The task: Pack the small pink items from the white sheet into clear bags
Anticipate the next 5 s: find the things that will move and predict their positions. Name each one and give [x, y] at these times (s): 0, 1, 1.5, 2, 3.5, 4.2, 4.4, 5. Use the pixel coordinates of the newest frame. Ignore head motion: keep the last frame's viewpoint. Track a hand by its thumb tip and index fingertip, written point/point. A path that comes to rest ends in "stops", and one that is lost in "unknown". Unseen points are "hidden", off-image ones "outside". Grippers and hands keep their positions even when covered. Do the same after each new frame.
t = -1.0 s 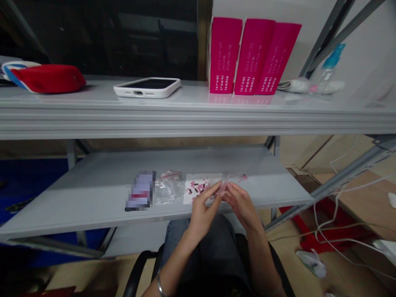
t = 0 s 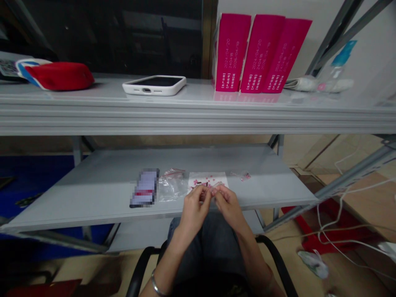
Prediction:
small clear bag with pink pieces: [210, 192] [209, 196] [213, 195] [214, 195] [242, 189] [243, 190] [242, 192] [244, 187]
left hand: [212, 193]/[213, 196] [208, 198]/[212, 189] [208, 194]/[210, 194] [207, 196]/[215, 189] [223, 178]/[219, 183] [222, 179]/[219, 184] [222, 180]/[220, 183] [221, 184]/[220, 188]
right hand: [213, 190]/[213, 198] [217, 193]/[208, 205] [224, 188]/[218, 188] [208, 202]/[216, 186] [238, 188]/[247, 184] [241, 189]/[247, 183] [244, 189]/[244, 183] [244, 187]/[244, 182]

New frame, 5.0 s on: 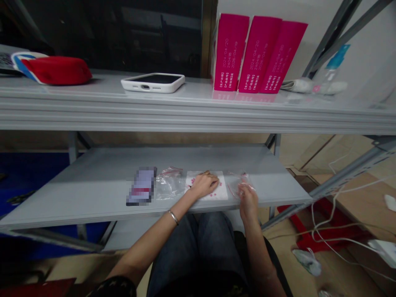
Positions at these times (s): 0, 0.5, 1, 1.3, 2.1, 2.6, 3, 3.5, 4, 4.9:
small clear bag with pink pieces: [241, 186] [230, 178] [171, 179] [173, 180] hidden hidden hidden hidden hidden hidden
small clear bag with pink pieces: [238, 175] [238, 175] [238, 175] [238, 175] [238, 175] [231, 176] [236, 180] [217, 193] [216, 190] [207, 196]
left hand: [218, 183]/[217, 187] [213, 180]/[214, 183] [163, 167]/[167, 162] [172, 192]/[175, 181] [175, 183]/[181, 177] [173, 178]/[178, 172] [198, 184]/[203, 177] [212, 185]/[210, 182] [210, 188]/[212, 198] [210, 189]/[208, 200]
right hand: [241, 186]/[241, 181] [234, 180]/[231, 177] [180, 180]/[168, 177] [187, 186]/[175, 177] [177, 196]/[169, 194] [230, 174]/[235, 164] [242, 178]/[241, 178] [224, 186]/[223, 187] [222, 183]/[221, 185] [208, 191]/[209, 203]

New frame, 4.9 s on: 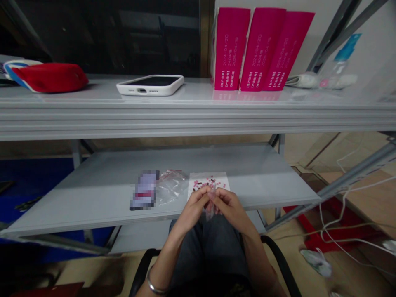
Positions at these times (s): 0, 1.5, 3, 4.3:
small clear bag with pink pieces: [211, 201] [212, 201] [215, 198] [232, 187]
left hand: [214, 192]/[212, 203] [216, 197]/[210, 208] [212, 198]/[217, 193] [224, 197]/[221, 184]
right hand: [212, 195]/[214, 206] [212, 197]/[210, 207] [214, 197]/[213, 208] [224, 188]/[244, 176]

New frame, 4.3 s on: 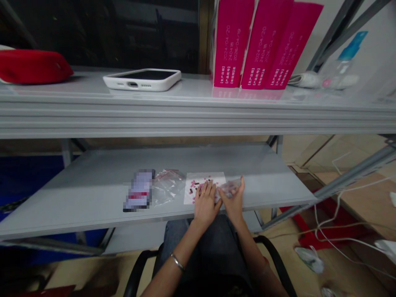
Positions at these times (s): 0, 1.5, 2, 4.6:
small clear bag with pink pieces: [230, 188] [239, 187] [240, 188] hidden
left hand: [221, 198]/[218, 185] [209, 204]/[211, 202] [202, 197]/[203, 191] [181, 199]/[173, 190]
right hand: [221, 189]/[242, 177] [235, 185]/[251, 182] [235, 187]/[248, 180] [163, 183]/[166, 175]

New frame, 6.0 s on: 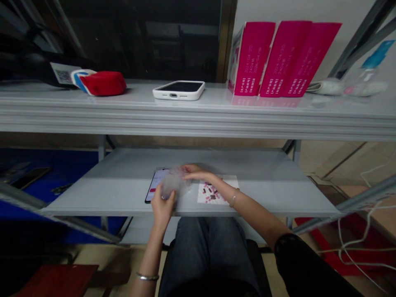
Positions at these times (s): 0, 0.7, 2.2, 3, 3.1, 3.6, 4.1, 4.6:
left hand: [174, 189]/[167, 182] [177, 191]/[175, 187] [176, 189]/[170, 178] [175, 189]/[175, 180] [173, 188]/[171, 180] [176, 188]/[170, 180] [173, 188]/[167, 180] [173, 190]/[163, 182]
right hand: [182, 180]/[181, 176] [181, 173]/[177, 161] [179, 166]/[177, 169] [172, 174]/[171, 168] [172, 178]/[171, 167] [181, 189]/[175, 176] [184, 194]/[175, 178] [182, 187]/[183, 178]

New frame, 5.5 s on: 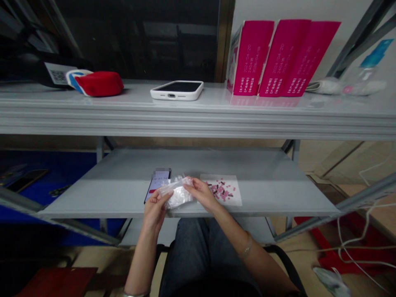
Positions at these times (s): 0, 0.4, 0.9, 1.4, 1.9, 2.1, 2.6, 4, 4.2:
stack of clear zip bags: [176, 191] [179, 192] [194, 206] [202, 222] [207, 224] [210, 226] [221, 226] [216, 225] [218, 236]
left hand: [173, 193]/[171, 187] [175, 196]/[171, 189] [189, 206]/[189, 194] [195, 223]/[199, 206] [196, 227]/[203, 208] [205, 223]/[208, 212] [216, 208]/[218, 207] [212, 208]/[212, 214] [219, 212]/[221, 218]
right hand: [184, 187]/[184, 183] [187, 203]/[188, 185] [205, 210]/[204, 197] [211, 220]/[211, 212] [216, 218]/[219, 203] [212, 221]/[216, 207] [241, 192]/[227, 190] [226, 196]/[222, 207] [219, 196]/[222, 214]

